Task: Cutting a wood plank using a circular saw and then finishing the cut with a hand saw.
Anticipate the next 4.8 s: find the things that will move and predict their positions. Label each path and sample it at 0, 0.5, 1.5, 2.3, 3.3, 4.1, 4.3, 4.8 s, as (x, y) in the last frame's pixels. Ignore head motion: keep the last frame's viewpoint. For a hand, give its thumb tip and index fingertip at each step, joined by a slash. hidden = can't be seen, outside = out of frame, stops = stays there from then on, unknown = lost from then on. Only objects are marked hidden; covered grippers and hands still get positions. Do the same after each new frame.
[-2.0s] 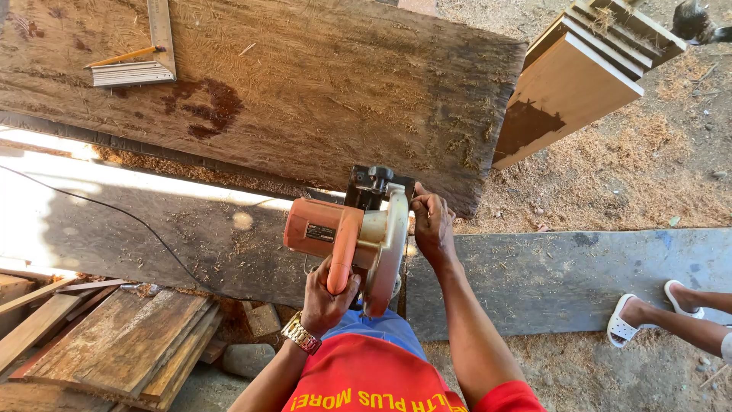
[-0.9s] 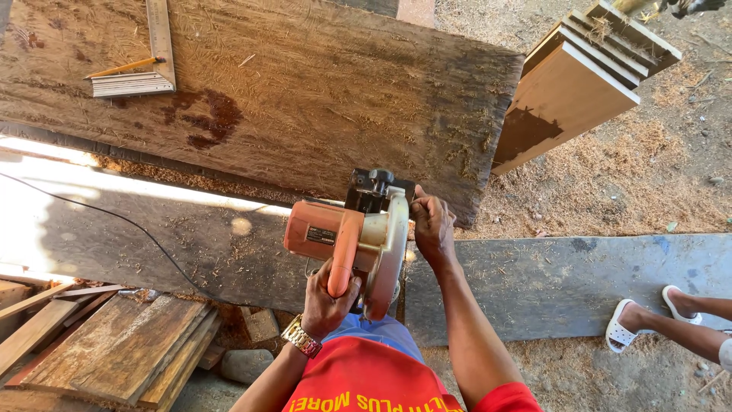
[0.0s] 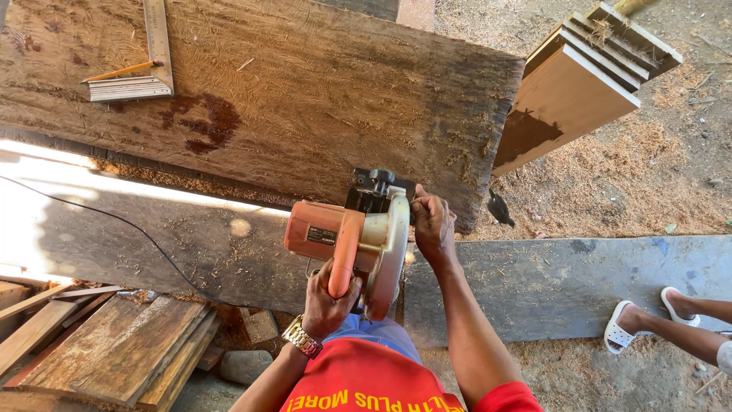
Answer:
left hand: (357, 279)/(351, 273) (358, 279)/(353, 273) (360, 276)/(352, 271) (360, 274)/(354, 268) (363, 271)/(355, 264) stops
right hand: (415, 203)/(416, 207) (416, 203)/(417, 206) (417, 198)/(418, 202) (418, 196)/(419, 201) (420, 194)/(422, 199) stops

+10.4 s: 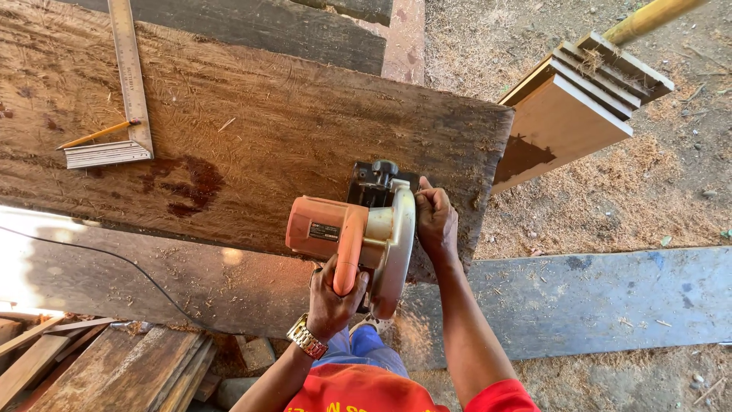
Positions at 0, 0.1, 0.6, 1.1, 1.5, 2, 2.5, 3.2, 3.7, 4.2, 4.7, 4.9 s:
orange and silver circular saw: (359, 231) (360, 231) (360, 230) (359, 230) (360, 228) (361, 227) (361, 226) (361, 223) (361, 221) (361, 218) stops
left hand: (365, 274)/(354, 273) (365, 274)/(357, 270) (365, 274)/(354, 271) (365, 272)/(356, 267) (364, 270)/(357, 265) (366, 270)/(355, 264) (366, 269)/(358, 260) (366, 266)/(356, 263) (366, 263)/(356, 260) (367, 260)/(358, 256) stops
right hand: (420, 196)/(419, 198) (419, 196)/(420, 200) (419, 195)/(420, 198) (419, 194)/(420, 196) (419, 193)/(419, 196) (420, 192)/(420, 195) (420, 190)/(421, 194) (421, 188)/(421, 190) (421, 185)/(421, 189) (420, 184)/(421, 187) stops

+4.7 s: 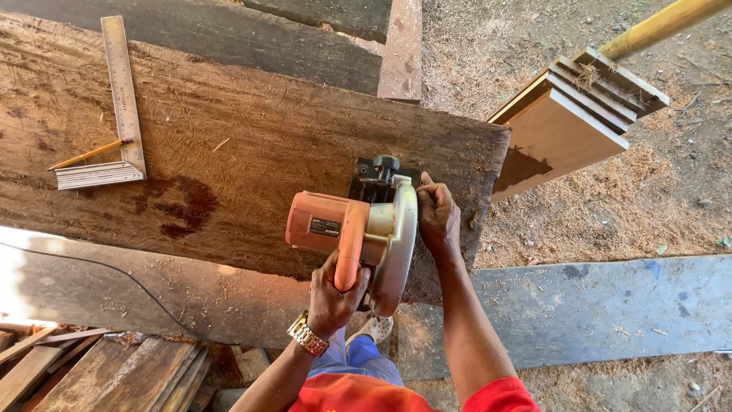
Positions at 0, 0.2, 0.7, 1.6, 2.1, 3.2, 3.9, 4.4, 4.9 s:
orange and silver circular saw: (360, 227) (361, 226) (361, 224) (359, 221) (361, 216) (364, 224) (367, 220) (367, 215) (367, 211)
left hand: (365, 270)/(356, 268) (366, 269)/(357, 264) (366, 268)/(356, 266) (366, 264)/(354, 264) (363, 260)/(352, 258) (350, 251)/(343, 243) (354, 248)/(347, 249) (356, 243)/(349, 231) (356, 240)/(350, 218)
right hand: (420, 191)/(421, 194) (420, 190)/(422, 194) (422, 189)/(422, 191) (423, 186)/(422, 189) (423, 185)/(423, 185) (381, 311)/(401, 289) (383, 307)/(401, 290) (388, 303)/(398, 289) (388, 302)/(402, 292)

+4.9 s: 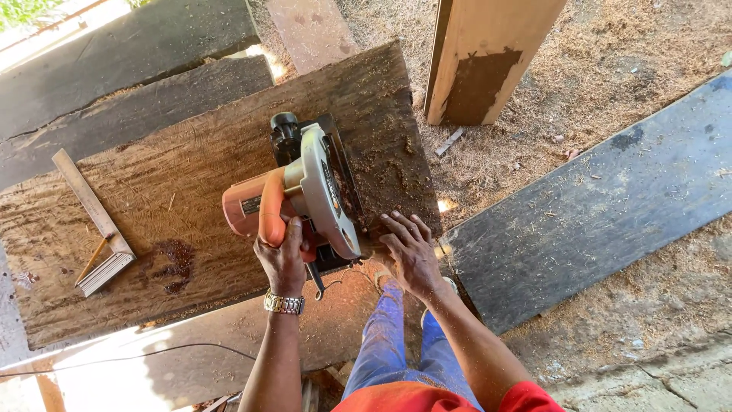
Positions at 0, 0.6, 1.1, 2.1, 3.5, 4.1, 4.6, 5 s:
orange and silver circular saw: (295, 191) (294, 188) (291, 185) (289, 177) (287, 169) (286, 164) stops
left hand: (298, 219)/(287, 206) (296, 216)/(286, 204) (294, 215)/(290, 211) (291, 204)/(287, 208) (289, 194)/(286, 198) (288, 191)/(284, 189) (289, 186)/(285, 186) (290, 184)/(283, 178)
right hand: (376, 256)/(383, 241) (378, 255)/(381, 239) (374, 256)/(379, 237) (373, 244)/(378, 233) (364, 239)/(378, 231) (369, 234)/(380, 225) (381, 232)/(384, 218) (375, 233)/(384, 215)

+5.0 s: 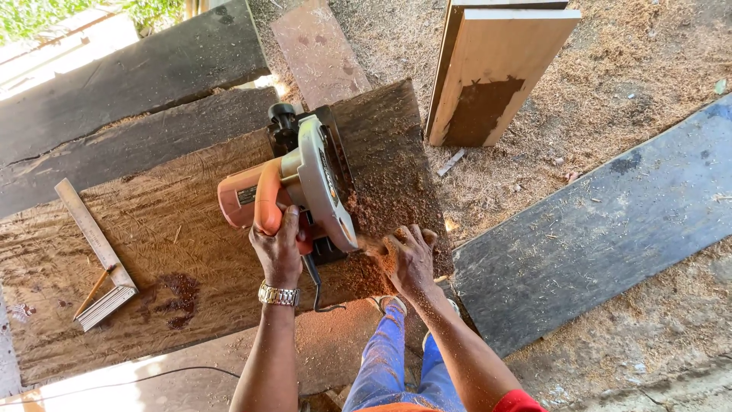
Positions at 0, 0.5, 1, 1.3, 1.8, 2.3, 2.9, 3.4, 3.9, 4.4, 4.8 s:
orange and silver circular saw: (292, 183) (290, 179) (289, 176) (289, 174) (287, 170) (287, 168) (289, 167) (287, 163) (286, 160) (285, 156) (284, 149)
left hand: (295, 208)/(288, 202) (292, 203)/(289, 205) (291, 199)/(289, 205) (290, 196)/(284, 199) (287, 192)/(279, 186) (287, 188)/(282, 185) (289, 187)/(282, 179) (286, 184)/(280, 181) (285, 180)/(278, 175) (285, 176)/(280, 176) (283, 168)/(278, 167)
right hand: (379, 254)/(388, 236) (376, 248)/(385, 238) (377, 245)/(385, 232) (384, 239)/(382, 230) (373, 243)/(382, 231) (434, 243)/(450, 220) (424, 247)/(449, 216) (421, 247)/(437, 212) (424, 248)/(438, 215) stops

